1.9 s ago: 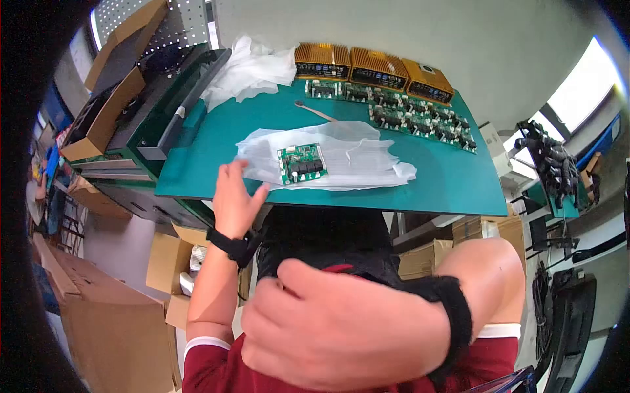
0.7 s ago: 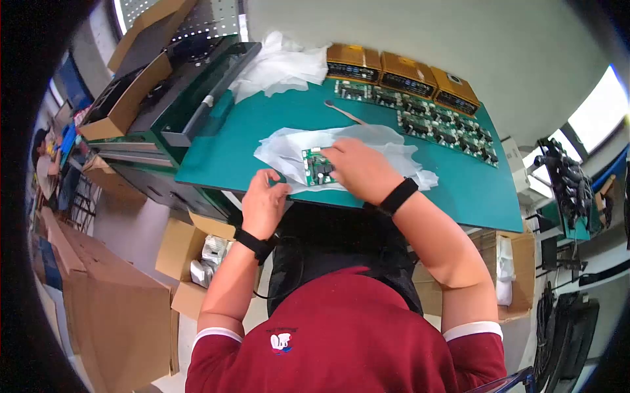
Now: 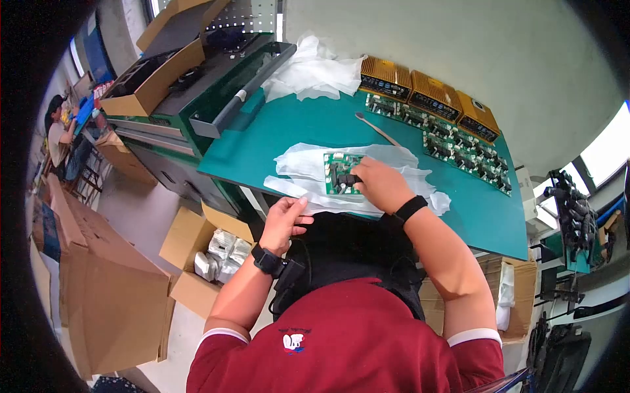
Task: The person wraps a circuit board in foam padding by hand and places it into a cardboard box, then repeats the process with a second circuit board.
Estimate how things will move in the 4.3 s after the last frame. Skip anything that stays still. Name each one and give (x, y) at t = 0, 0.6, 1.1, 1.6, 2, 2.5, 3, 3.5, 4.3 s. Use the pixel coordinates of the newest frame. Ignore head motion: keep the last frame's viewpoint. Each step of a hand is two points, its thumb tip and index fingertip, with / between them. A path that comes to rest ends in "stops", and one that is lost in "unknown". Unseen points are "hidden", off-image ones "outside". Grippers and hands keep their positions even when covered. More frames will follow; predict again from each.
green circuit board: (344, 174) (340, 186) (356, 192) (361, 197) (362, 198) hidden hidden hidden hidden
white foam sheet: (349, 180) (347, 183) (364, 183) (383, 189) (376, 184) (353, 183) (337, 185) (332, 191) (334, 197)
left hand: (302, 198)/(303, 204) (306, 206)/(304, 200) (337, 201)/(339, 187) (349, 196)/(342, 177) (353, 202)/(352, 177) (346, 205)/(338, 177) (311, 197)/(297, 166) (317, 182)/(320, 168) (312, 191)/(316, 185)
right hand: (358, 187)/(359, 181) (358, 194)/(359, 190) (375, 191)/(372, 177) (421, 192)/(431, 179) (405, 181)/(414, 181) (356, 168)/(352, 171) (329, 188)/(327, 177) (345, 176)/(339, 166) (351, 195)/(360, 193)

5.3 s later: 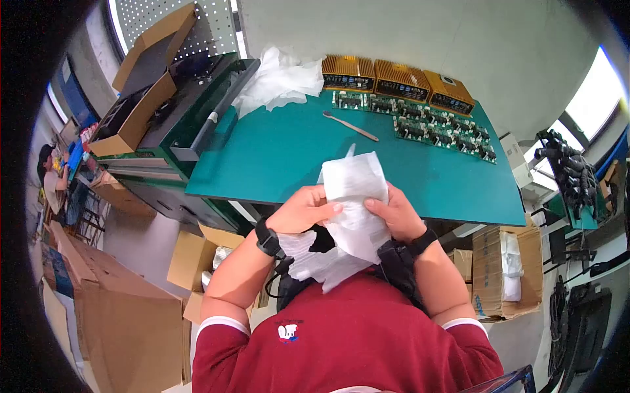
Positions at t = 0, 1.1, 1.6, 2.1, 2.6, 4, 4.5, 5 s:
white foam sheet: (352, 201) (318, 158) (336, 179) (386, 180) (457, 232) (500, 285) (486, 299) hidden
left hand: (344, 203)/(353, 200) (302, 171)/(305, 167) (324, 189)/(331, 179) (370, 185)/(376, 174) (455, 228)/(456, 223) (427, 185)/(424, 176) (428, 185)/(425, 177) (426, 192)/(428, 177)
right hand: (367, 201)/(359, 185) (345, 206)/(335, 195) (372, 199)/(365, 178) (421, 195)/(417, 176) (465, 243)/(451, 228) (500, 286)/(501, 288) (480, 305)/(474, 315) (568, 213)/(564, 207)

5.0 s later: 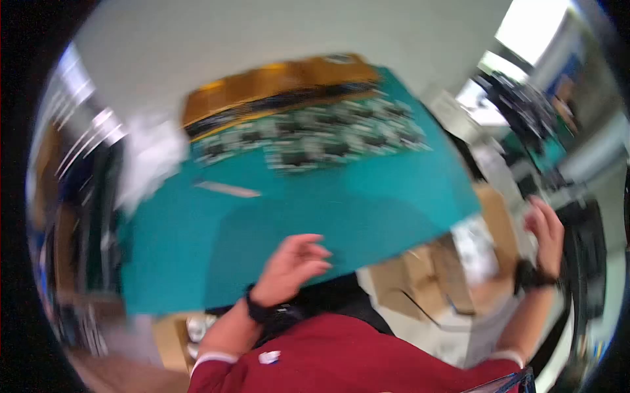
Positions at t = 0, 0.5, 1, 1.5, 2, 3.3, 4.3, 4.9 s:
green circuit board: (290, 157) (290, 157) (290, 157) (290, 157) (290, 157) (290, 158) (161, 250) (176, 264)
white foam sheet: hidden hidden (149, 155) (143, 145) (197, 229) (197, 256) (157, 280) (187, 248)
left hand: (318, 265)/(318, 238) (140, 284)/(130, 260) (172, 182)/(169, 162) (153, 168)/(135, 145) (245, 327)/(245, 297) (184, 275)/(180, 263) (171, 317)/(166, 310) (147, 277)/(148, 281)
right hand: (538, 211)/(532, 200) (232, 206)/(232, 182) (223, 202)/(219, 195) (254, 200)/(247, 195) (236, 212)/(233, 214) (304, 165)/(294, 154) (178, 262)/(164, 253) (181, 263)/(184, 262)

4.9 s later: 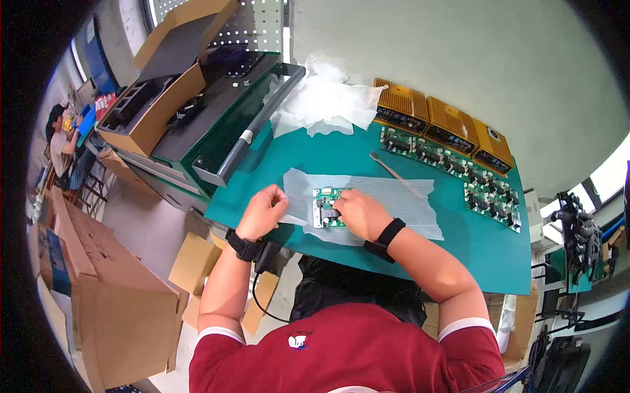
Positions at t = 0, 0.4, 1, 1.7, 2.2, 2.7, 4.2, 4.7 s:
green circuit board: (332, 208) (347, 208) (352, 208) hidden hidden hidden hidden hidden
white foam sheet: (362, 203) (379, 207) (377, 210) (329, 205) (305, 203) (332, 211) (502, 300) (511, 347)
left hand: (289, 200)/(284, 204) (334, 197)/(331, 199) (339, 208)/(343, 206) (339, 254)/(344, 233) (329, 241)/(330, 233) (322, 218)/(313, 200) (492, 306)/(497, 272) (455, 264)/(450, 233)
right hand: (344, 212)/(343, 212) (352, 215)/(348, 206) (417, 211)/(425, 208) (314, 194)/(310, 199) (312, 178)/(307, 193) (357, 197)/(358, 196) (508, 305)/(512, 293) (513, 346)/(515, 343)

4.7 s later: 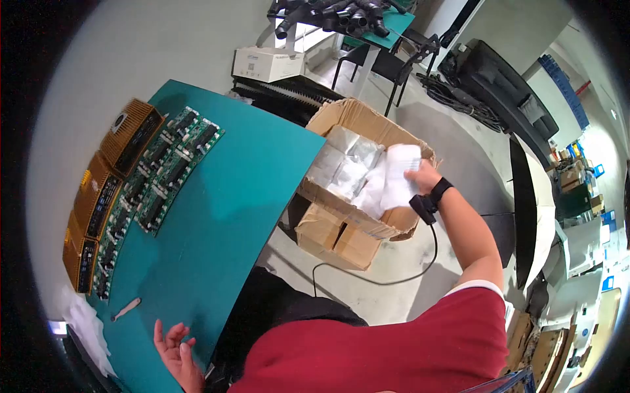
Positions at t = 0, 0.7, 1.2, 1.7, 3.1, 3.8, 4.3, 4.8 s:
white foam sheet: (401, 177) (361, 205) (372, 194) (388, 178) (345, 193) (354, 190) (347, 197) (343, 194)
left hand: (185, 344)/(158, 320) (184, 341)/(162, 329) (191, 342)/(168, 330) (193, 345)/(169, 333) (195, 348)/(167, 329) stops
right hand: (403, 172)/(401, 164) (370, 214)/(360, 198) (383, 194)/(372, 187) (392, 173)/(391, 172) (353, 199)/(347, 191) (359, 187)/(358, 187) (352, 198)/(354, 195) (350, 206)/(356, 191)

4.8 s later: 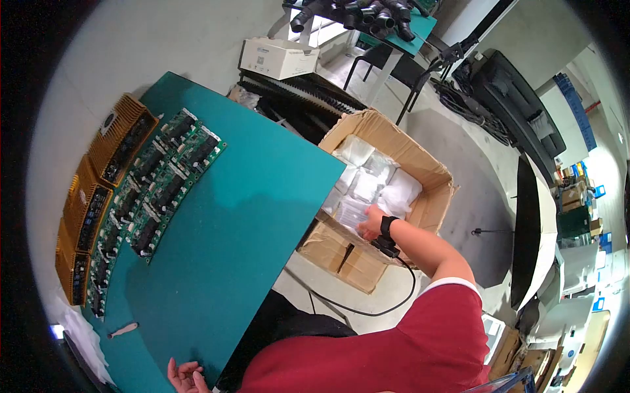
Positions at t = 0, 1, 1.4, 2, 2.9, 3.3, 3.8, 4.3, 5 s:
green circuit board: (167, 192) (167, 192) (167, 192) (167, 192) (171, 200) (144, 234) (152, 350) (166, 298) (220, 260)
white foam sheet: hidden hidden hidden (75, 326) outside outside (140, 367) (147, 372) (154, 385)
left hand: (195, 372)/(172, 357) outside/(173, 388) unknown
right hand: (360, 228)/(367, 211) (396, 130)/(391, 120) outside/(142, 373) (112, 344)/(99, 330) (155, 240)/(143, 234) (130, 294)/(115, 286) outside (160, 371)/(145, 356) (206, 353)/(188, 329)

